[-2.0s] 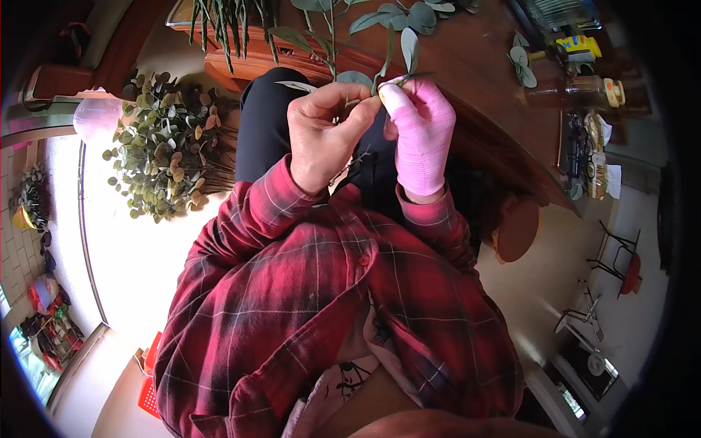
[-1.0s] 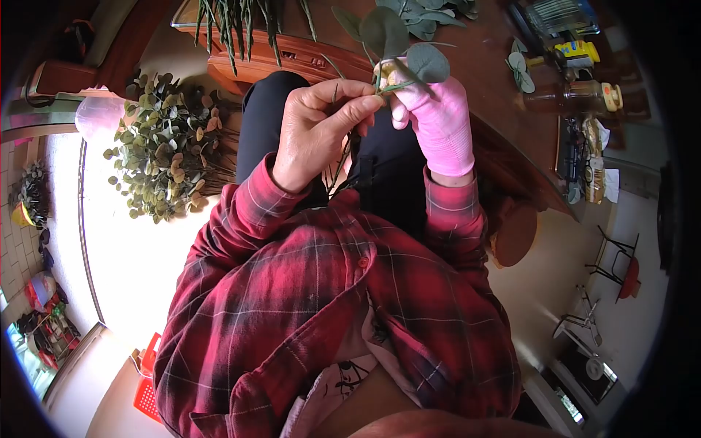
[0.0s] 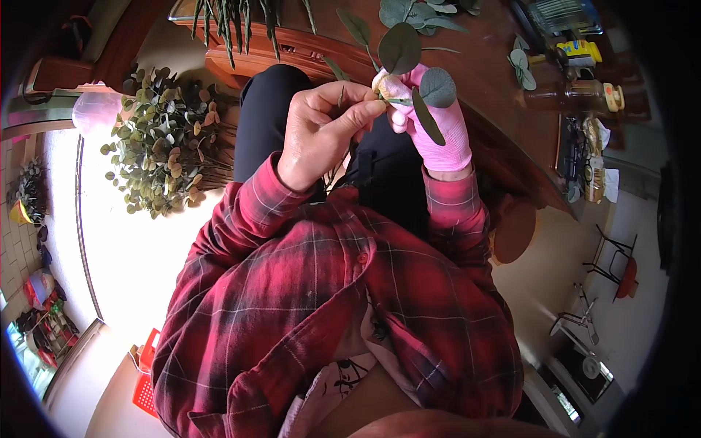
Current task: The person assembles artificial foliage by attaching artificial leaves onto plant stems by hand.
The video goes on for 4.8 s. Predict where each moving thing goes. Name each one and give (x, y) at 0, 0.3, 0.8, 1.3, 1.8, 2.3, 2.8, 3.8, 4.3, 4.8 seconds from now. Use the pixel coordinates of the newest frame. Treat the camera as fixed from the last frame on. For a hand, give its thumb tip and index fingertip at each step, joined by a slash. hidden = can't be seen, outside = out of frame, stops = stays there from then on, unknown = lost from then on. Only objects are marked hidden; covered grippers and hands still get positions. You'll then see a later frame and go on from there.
artificial eucalyptus branch: (372, 96) (372, 88) (354, 72) (348, 62) (344, 59) (341, 54) (348, 57) (342, 61) (336, 56) (332, 60)
round green artificial leaf: hidden hidden hidden hidden hidden hidden hidden (433, 10) (418, 20) (411, 57)
left hand: (377, 106)/(380, 107) (378, 100)/(378, 101) (364, 80)/(362, 75) (349, 69)/(346, 64) (340, 64)/(338, 65) (325, 57)/(330, 52) (341, 130)/(338, 111) (344, 84)/(341, 74) (339, 78)/(337, 71) (343, 70)/(338, 72)
right hand: (395, 89)/(389, 88) (395, 81)/(383, 79) (354, 115)/(357, 96) (344, 111)/(343, 103) (342, 90)/(345, 97) (344, 76)/(345, 87) (351, 62)/(350, 73) (370, 65)/(373, 64) (428, 10)/(421, 2) (416, 48)/(409, 43)

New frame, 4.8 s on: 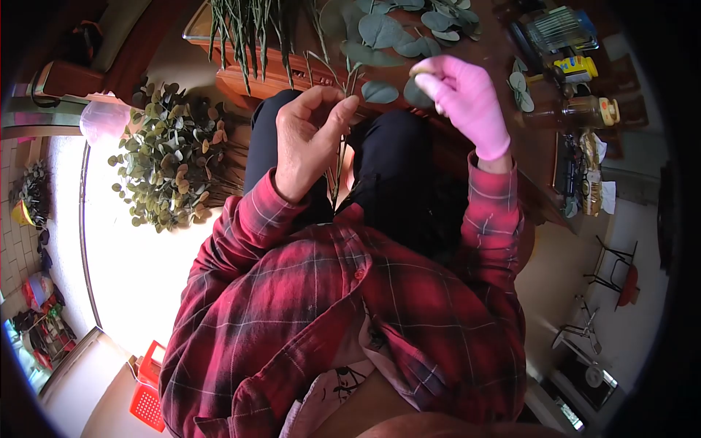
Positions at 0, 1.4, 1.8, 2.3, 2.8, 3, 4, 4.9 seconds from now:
artificial eucalyptus branch: (346, 93) (338, 100) (348, 104) (359, 110) (361, 112) (363, 114) (362, 117) (353, 101)
round green artificial leaf: (418, 92) (398, 122) (407, 105) (412, 67) (400, 53) (405, 56) (394, 59) (400, 69)
left hand: (356, 104)/(351, 105) (351, 105)/(355, 111) (356, 112)/(358, 106) (364, 121)/(363, 114) (368, 127)/(366, 118) (370, 128)/(371, 122) (361, 132)/(364, 127) (340, 111)/(349, 112)
right hand: (423, 82)/(416, 76) (393, 134)/(381, 111) (377, 112)/(374, 104) (389, 94)/(377, 95) (388, 102)/(376, 91) (391, 107)/(379, 90) (383, 110)/(376, 114) (367, 92)/(360, 95)

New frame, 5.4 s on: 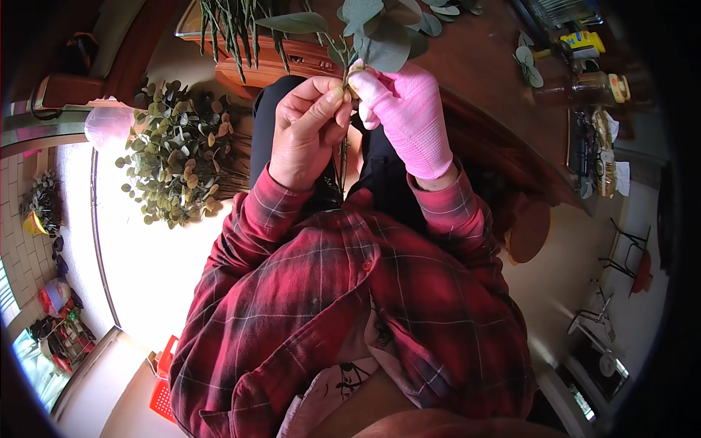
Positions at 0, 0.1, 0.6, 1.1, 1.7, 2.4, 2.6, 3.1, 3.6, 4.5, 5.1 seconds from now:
artificial eucalyptus branch: (346, 79) (346, 80) (343, 79) (341, 77) (339, 73) (357, 83) (362, 83) (363, 83) (352, 78) (359, 81) (359, 83)
round green artificial leaf: (532, 77) (532, 77) (532, 77) (532, 77) (532, 77) (532, 77) (532, 77) (532, 77) (532, 77) (529, 81) (517, 86)
left hand: (333, 89)/(342, 94) (333, 92)/(343, 92) (331, 88)/(341, 92) (330, 87)/(341, 93) (327, 84)/(336, 87) (362, 98)/(361, 93) (368, 107)/(368, 89) (362, 103)/(364, 93) (354, 102)/(354, 88) (359, 100)/(358, 92) (358, 93)/(358, 84)
right hand: (358, 75)/(350, 78) (357, 74)/(350, 79) (364, 73)/(352, 78) (356, 71)/(347, 74) (369, 75)/(362, 73) (364, 65)/(363, 72) (369, 59)/(370, 69) (376, 53)/(379, 65) (529, 71)/(533, 69) (528, 64)/(525, 59) (486, 84)/(483, 68)

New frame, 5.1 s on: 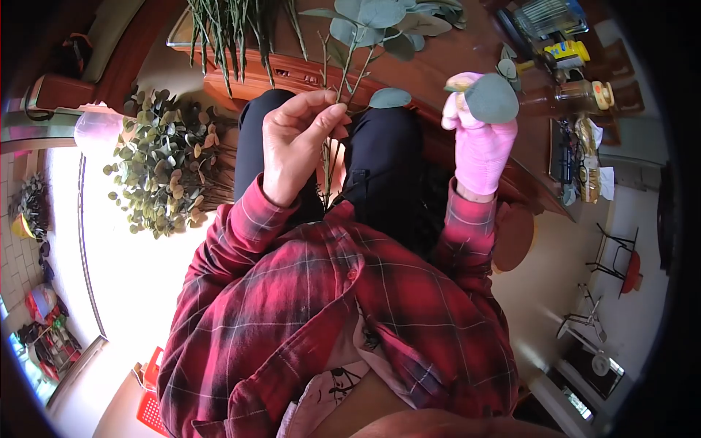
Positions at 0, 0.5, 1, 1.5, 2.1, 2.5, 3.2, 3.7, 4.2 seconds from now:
artificial eucalyptus branch: (340, 99) (337, 95) (353, 107) (349, 107) (349, 111) (349, 115) (344, 115) (346, 115) (342, 105)
round green artificial leaf: (492, 99) (380, 54) (362, 48) (356, 53) (352, 63) (356, 79) (356, 73) (361, 76) hidden
left hand: (339, 109)/(339, 99) (336, 109)/(340, 100) (351, 124)/(357, 121) (341, 119)/(350, 122) (342, 122)/(348, 124) (342, 129)/(347, 129) (337, 125)/(343, 124) (337, 126)/(346, 126) (335, 114)/(345, 119)
right hand: (463, 97)/(461, 82) (367, 80)/(363, 75) (370, 90)/(354, 77) (370, 92)/(355, 81) (361, 98)/(352, 86) (354, 102)/(348, 96) (356, 102)/(344, 99) (355, 112)/(345, 109) (357, 100)/(349, 98)

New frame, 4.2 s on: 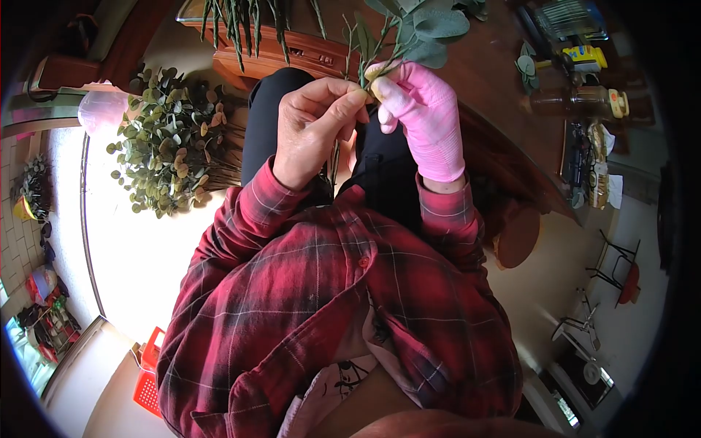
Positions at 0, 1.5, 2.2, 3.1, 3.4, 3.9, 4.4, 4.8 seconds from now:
artificial eucalyptus branch: (364, 85) (363, 86) (340, 74) (321, 64) (327, 70) (325, 71) (321, 72) (332, 74)
round green artificial leaf: hidden hidden hidden (450, 28) (385, 100) (370, 101) (375, 93) (393, 85)
left hand: (356, 95)/(366, 100) (357, 102)/(362, 94) (329, 82)/(339, 83) (313, 77)/(321, 76) (321, 80)/(329, 75) (322, 82)/(330, 77) (317, 81)/(327, 81) (330, 87)/(339, 84)
right hand: (381, 81)/(371, 79) (382, 64)/(375, 65) (440, 74)/(427, 67) (450, 38)/(458, 36) (404, 107)/(407, 96) (390, 107)/(394, 101) (396, 88)/(396, 81) (350, 95)/(352, 80)

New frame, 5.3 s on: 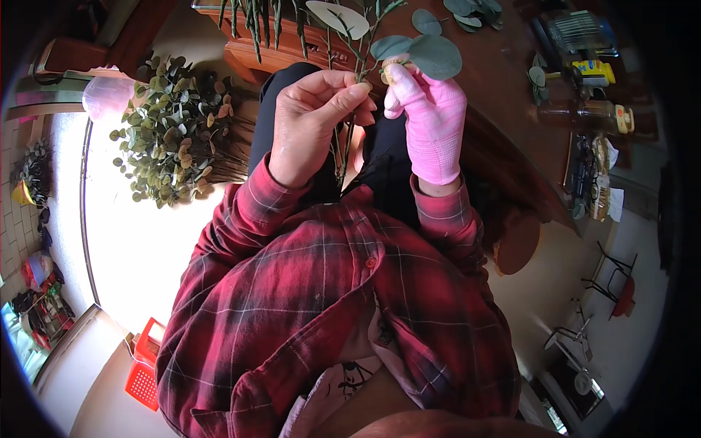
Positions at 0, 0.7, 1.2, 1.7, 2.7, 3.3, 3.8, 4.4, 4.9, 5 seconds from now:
round green artificial leaf: (435, 57) (425, 48) (418, 39) (418, 46) (418, 55) (420, 62) (424, 67) (416, 55) (418, 60) (419, 61)
right hand: (395, 72)/(391, 66) (387, 68)/(382, 63) (385, 69)/(379, 67) (383, 72)/(376, 70) (382, 77)/(375, 73) (379, 82)/(378, 77) stops

